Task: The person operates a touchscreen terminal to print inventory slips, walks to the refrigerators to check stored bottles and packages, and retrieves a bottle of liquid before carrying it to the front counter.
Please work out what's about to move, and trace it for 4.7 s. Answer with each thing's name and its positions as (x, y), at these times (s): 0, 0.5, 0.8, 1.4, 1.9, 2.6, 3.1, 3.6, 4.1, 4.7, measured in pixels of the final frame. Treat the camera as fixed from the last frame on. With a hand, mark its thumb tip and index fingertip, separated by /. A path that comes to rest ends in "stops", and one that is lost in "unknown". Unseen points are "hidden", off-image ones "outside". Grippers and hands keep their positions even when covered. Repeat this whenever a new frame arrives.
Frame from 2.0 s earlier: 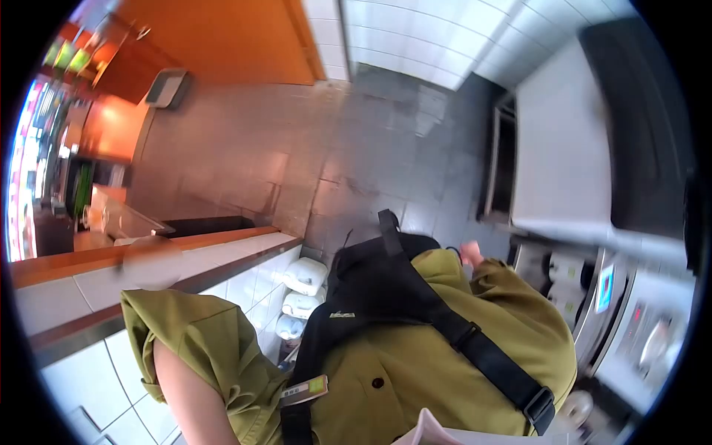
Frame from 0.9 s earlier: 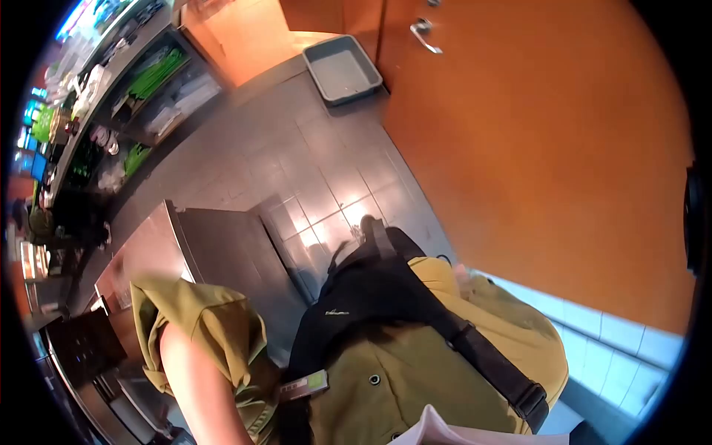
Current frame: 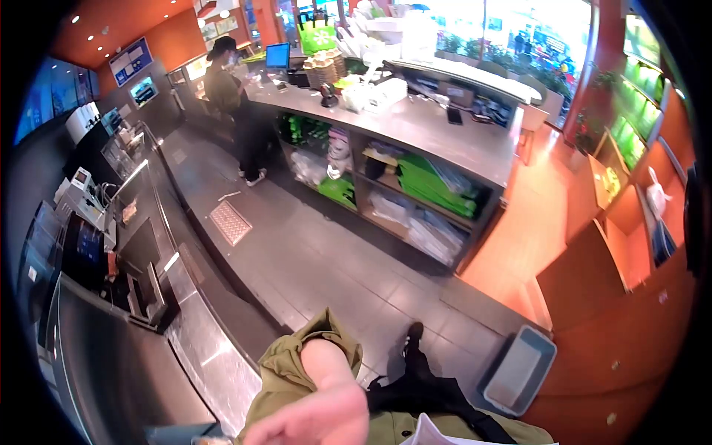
left hand: outside (308, 223)/(304, 220) (252, 198)/(252, 192) (278, 102)/(278, 95) (263, 73)/(265, 71) (271, 62)/(272, 62) (235, 46)/(235, 44) (226, 49)/(223, 45) (224, 51)/(221, 47) (231, 50)/(227, 47)
right hand: (468, 405)/(472, 406) (400, 215)/(402, 218) (318, 178)/(320, 181) (284, 86)/(275, 89) (284, 91)/(285, 92) (294, 89)/(295, 89) stops

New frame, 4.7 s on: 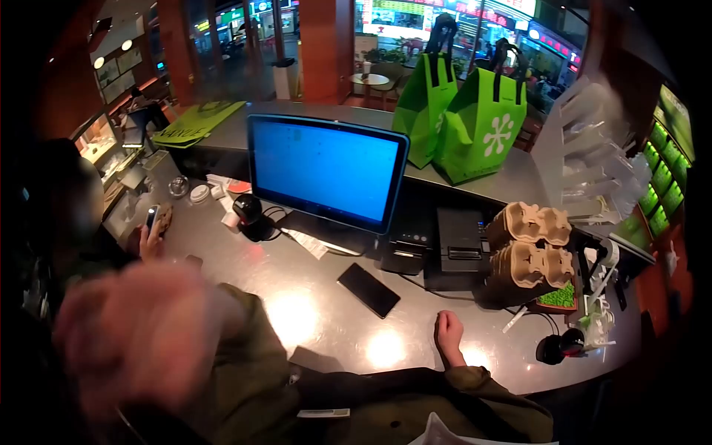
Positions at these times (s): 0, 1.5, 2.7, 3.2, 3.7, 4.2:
left hand: (162, 401)/(90, 365) (309, 157)/(315, 139) (294, 182)/(289, 159) (323, 188)/(314, 160) (363, 211)/(371, 192) (309, 173)/(306, 161)

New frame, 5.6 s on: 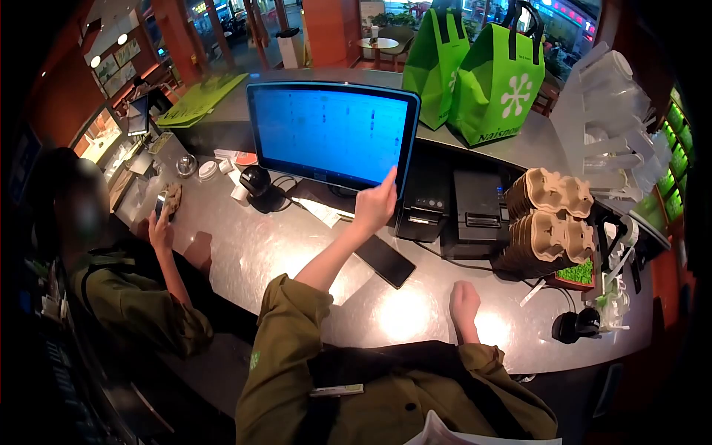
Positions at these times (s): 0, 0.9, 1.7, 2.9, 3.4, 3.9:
left hand: (393, 185)/(393, 164) (380, 191)/(373, 166) (373, 186)/(365, 163) (384, 201)/(367, 169) (371, 175)/(356, 139) (368, 208)/(364, 197)

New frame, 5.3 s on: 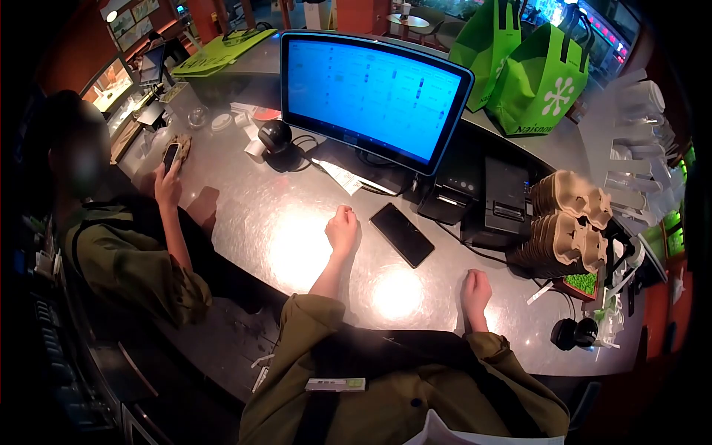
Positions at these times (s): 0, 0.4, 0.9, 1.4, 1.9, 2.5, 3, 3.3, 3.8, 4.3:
left hand: (350, 211)/(349, 210) (345, 202)/(345, 197) (350, 125)/(345, 98) (391, 136)/(396, 113) (395, 130)/(408, 105) (404, 181)/(422, 161) (404, 178)/(419, 153) (387, 151)/(391, 116) (400, 174)/(418, 153) (381, 158)/(384, 131)

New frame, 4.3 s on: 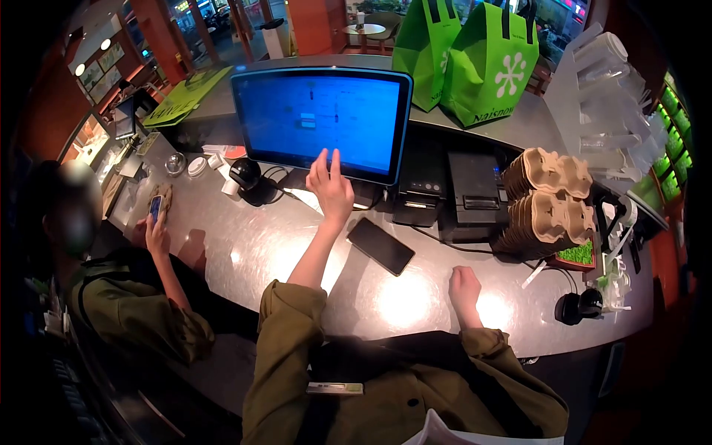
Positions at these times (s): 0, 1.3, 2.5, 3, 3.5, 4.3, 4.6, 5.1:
left hand: (341, 178)/(336, 152) (311, 168)/(299, 140) (360, 193)/(371, 169) (347, 183)/(345, 159) (322, 167)/(326, 166) (301, 104)/(302, 110) (295, 110)/(300, 114) (300, 118)/(299, 124)

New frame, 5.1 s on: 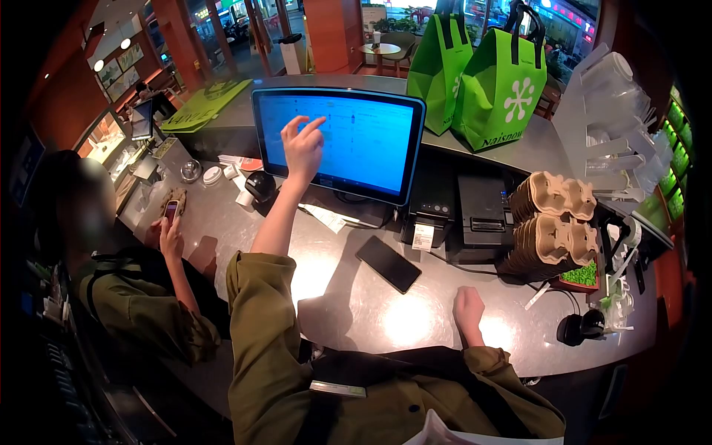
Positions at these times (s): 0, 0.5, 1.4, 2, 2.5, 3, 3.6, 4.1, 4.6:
white printed label strip: (423, 237) (423, 237) (423, 237) (423, 237) (423, 237) (423, 237) (423, 237) (420, 259) (422, 257)
right hand: (463, 293)/(461, 292) (463, 293)/(461, 291) (464, 293)/(462, 291) (464, 293)/(462, 291) (464, 292)/(462, 291) (464, 292)/(461, 291) (453, 283)/(453, 276) (410, 274)/(409, 267) (427, 253)/(423, 248)

